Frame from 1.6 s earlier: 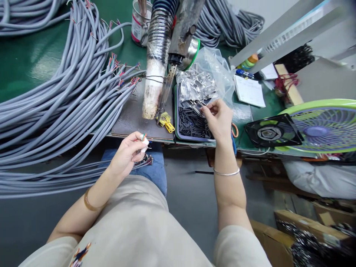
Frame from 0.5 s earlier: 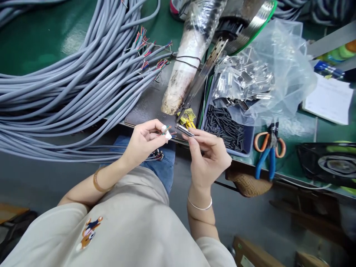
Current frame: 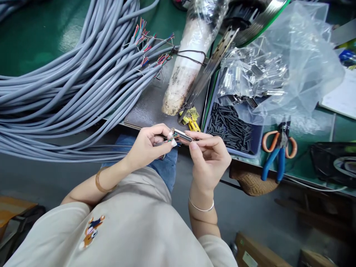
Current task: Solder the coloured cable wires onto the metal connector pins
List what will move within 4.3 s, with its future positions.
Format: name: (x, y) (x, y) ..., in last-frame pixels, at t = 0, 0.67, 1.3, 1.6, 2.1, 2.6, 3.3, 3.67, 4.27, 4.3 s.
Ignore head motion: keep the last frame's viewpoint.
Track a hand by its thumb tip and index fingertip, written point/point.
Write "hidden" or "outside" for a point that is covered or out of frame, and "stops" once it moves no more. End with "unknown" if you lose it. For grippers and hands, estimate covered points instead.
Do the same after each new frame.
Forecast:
metal multi-pin connector: (183, 136) (182, 127) (184, 126) (184, 125) (182, 127) (183, 125) stops
grey cable with coloured wires: (161, 141) (158, 130) (159, 128) (159, 127) (159, 129) stops
left hand: (181, 145)/(170, 144) (185, 132)/(169, 132) (187, 129)/(167, 131) (187, 129)/(168, 130) (182, 128)/(168, 132) (177, 129)/(172, 133) (174, 131)/(169, 134) (173, 131)/(169, 134) (173, 128)/(172, 133) (173, 128)/(172, 133)
right hand: (188, 142)/(192, 146) (183, 136)/(187, 142) (182, 133)/(183, 139) (182, 132)/(183, 139) (181, 135)/(183, 141) (180, 131)/(181, 137) (181, 133)/(184, 140) (181, 133)/(183, 139) (178, 130)/(182, 138) (178, 129)/(182, 137)

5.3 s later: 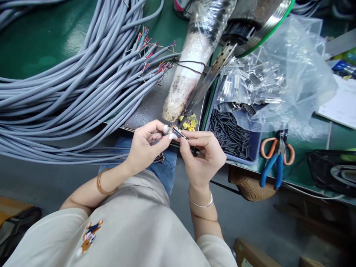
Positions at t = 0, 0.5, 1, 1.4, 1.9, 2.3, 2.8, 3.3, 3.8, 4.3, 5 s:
metal multi-pin connector: (179, 132) (179, 130) (179, 133) (183, 147) (173, 141) (177, 140) (178, 130) (180, 131) (179, 130) (177, 131) (176, 139)
grey cable with coloured wires: (158, 138) (159, 137) (158, 139) (161, 150) (155, 147) (155, 145) (159, 139) (158, 137) (158, 138) (158, 139) (154, 147)
left hand: (181, 137)/(169, 138) (175, 133)/(169, 137) (175, 136)/(170, 139) (176, 153)/(176, 146) (171, 151)/(169, 144) (178, 152)/(164, 143) (176, 135)/(166, 136) (177, 131)/(167, 134) (173, 134)/(169, 137) (172, 135)/(169, 138) (165, 149)/(160, 147)
right hand: (180, 138)/(184, 145) (176, 135)/(179, 143) (175, 140)/(177, 147) (196, 146)/(194, 138) (178, 154)/(173, 145) (198, 152)/(204, 152) (179, 140)/(181, 145) (178, 139)/(180, 143) (178, 137)/(180, 142) (176, 140)/(178, 144) unknown

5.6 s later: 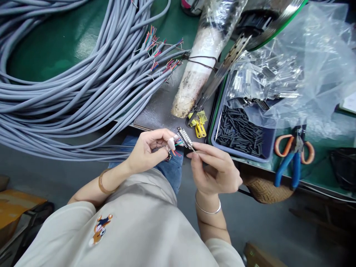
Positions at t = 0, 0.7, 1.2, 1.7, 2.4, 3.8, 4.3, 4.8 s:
metal multi-pin connector: (185, 139) (188, 133) (188, 127) (189, 124) (188, 124) (200, 145) (185, 138) (183, 144)
grey cable with coloured wires: (162, 146) (168, 140) (168, 133) (168, 132) (166, 132) (173, 157) (162, 147) (165, 153)
left hand: (169, 151)/(173, 153) (189, 144)/(176, 142) (186, 132)/(178, 134) (187, 128)/(178, 132) (183, 129)/(177, 133) (182, 162)/(191, 155) (174, 150)/(177, 142) (181, 157)/(178, 154)
right hand: (187, 153)/(191, 156) (203, 144)/(207, 147) (189, 137)/(191, 143) (189, 134)/(192, 138) (187, 134)/(189, 139) (200, 141)/(203, 146) (192, 154)/(191, 153) (183, 154)/(183, 154)

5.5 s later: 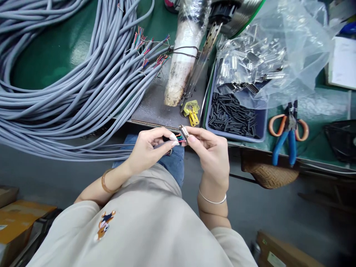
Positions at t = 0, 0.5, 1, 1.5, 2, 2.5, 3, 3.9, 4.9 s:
metal multi-pin connector: (184, 133) (180, 129) (177, 125) (180, 117) (181, 114) (182, 111) (181, 112) (186, 117) (181, 131)
grey cable with coloured wires: (163, 143) (163, 141) (161, 133) (162, 127) (162, 123) (163, 122) (162, 123) (166, 133) (169, 147)
thin solder wire: (205, 104) (203, 105) (201, 105) (204, 96) (205, 88) (204, 88) (204, 88) (206, 92) (241, 96)
left hand: (185, 146)/(175, 144) (182, 143)/(178, 138) (179, 129)/(167, 130) (178, 121)/(171, 124) (180, 118)/(172, 121) (179, 118)/(174, 120) (177, 119)/(172, 120) (177, 134)/(185, 127) (174, 151)/(179, 148)
right hand: (184, 134)/(178, 127) (183, 139)/(181, 142) (207, 135)/(214, 130) (184, 129)/(184, 133) (184, 124)/(185, 127) (183, 122)/(185, 125) (184, 123)/(186, 126) (192, 125)/(192, 128) (223, 117)/(226, 123)

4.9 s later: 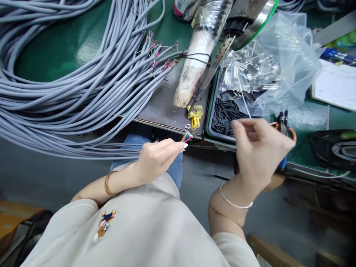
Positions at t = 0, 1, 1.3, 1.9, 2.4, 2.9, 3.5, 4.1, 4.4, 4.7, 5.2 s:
metal multi-pin connector: (189, 131) (189, 125) (191, 126) (194, 132) (193, 132) (188, 125) (186, 117) (189, 113) (191, 111) stops
grey cable with coloured wires: (176, 147) (169, 138) (170, 139) (177, 145) (175, 142) (168, 136) (166, 127) (168, 122) stops
thin solder wire: (245, 102) hidden hidden hidden hidden (213, 114) hidden hidden hidden hidden hidden
left hand: (182, 150)/(186, 147) (183, 136)/(178, 138) (184, 139)/(179, 139) (182, 148)/(194, 145) (183, 144)/(183, 145) (181, 136)/(178, 138) (180, 126)/(177, 127) (179, 120)/(177, 122) stops
right hand: (227, 121)/(229, 127) (198, 136)/(195, 138) (195, 137)/(192, 138) (199, 132)/(194, 127) (195, 132)/(190, 127) (227, 133)/(231, 121) (191, 129)/(195, 133) (193, 122)/(196, 125) (193, 119)/(193, 123) stops

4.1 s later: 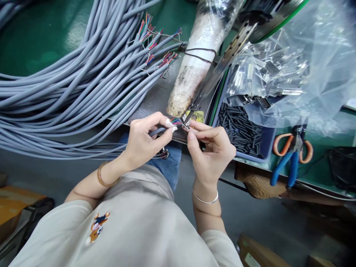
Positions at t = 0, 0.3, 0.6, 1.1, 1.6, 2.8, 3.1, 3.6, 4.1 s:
metal multi-pin connector: (185, 122) (187, 120) (185, 122) (187, 120) (184, 122) (179, 129) (179, 138) (180, 151) hidden
grey cable with coloured wires: (159, 131) (159, 130) (159, 131) (159, 130) (158, 131) (161, 141) (159, 142) (161, 155) hidden
left hand: (172, 129)/(169, 132) (174, 127)/(171, 129) (174, 129)/(170, 131) (174, 129)/(171, 131) (173, 129)/(169, 132) (173, 138)/(174, 139) (173, 139)/(172, 142) (173, 157)/(173, 158) (142, 118)/(142, 112)
right hand: (188, 133)/(192, 137) (188, 131)/(188, 135) (188, 131)/(188, 136) (188, 131)/(187, 136) (184, 131)/(185, 135) (185, 140)/(186, 144) (184, 141)/(186, 146) (216, 150)/(213, 150) unknown

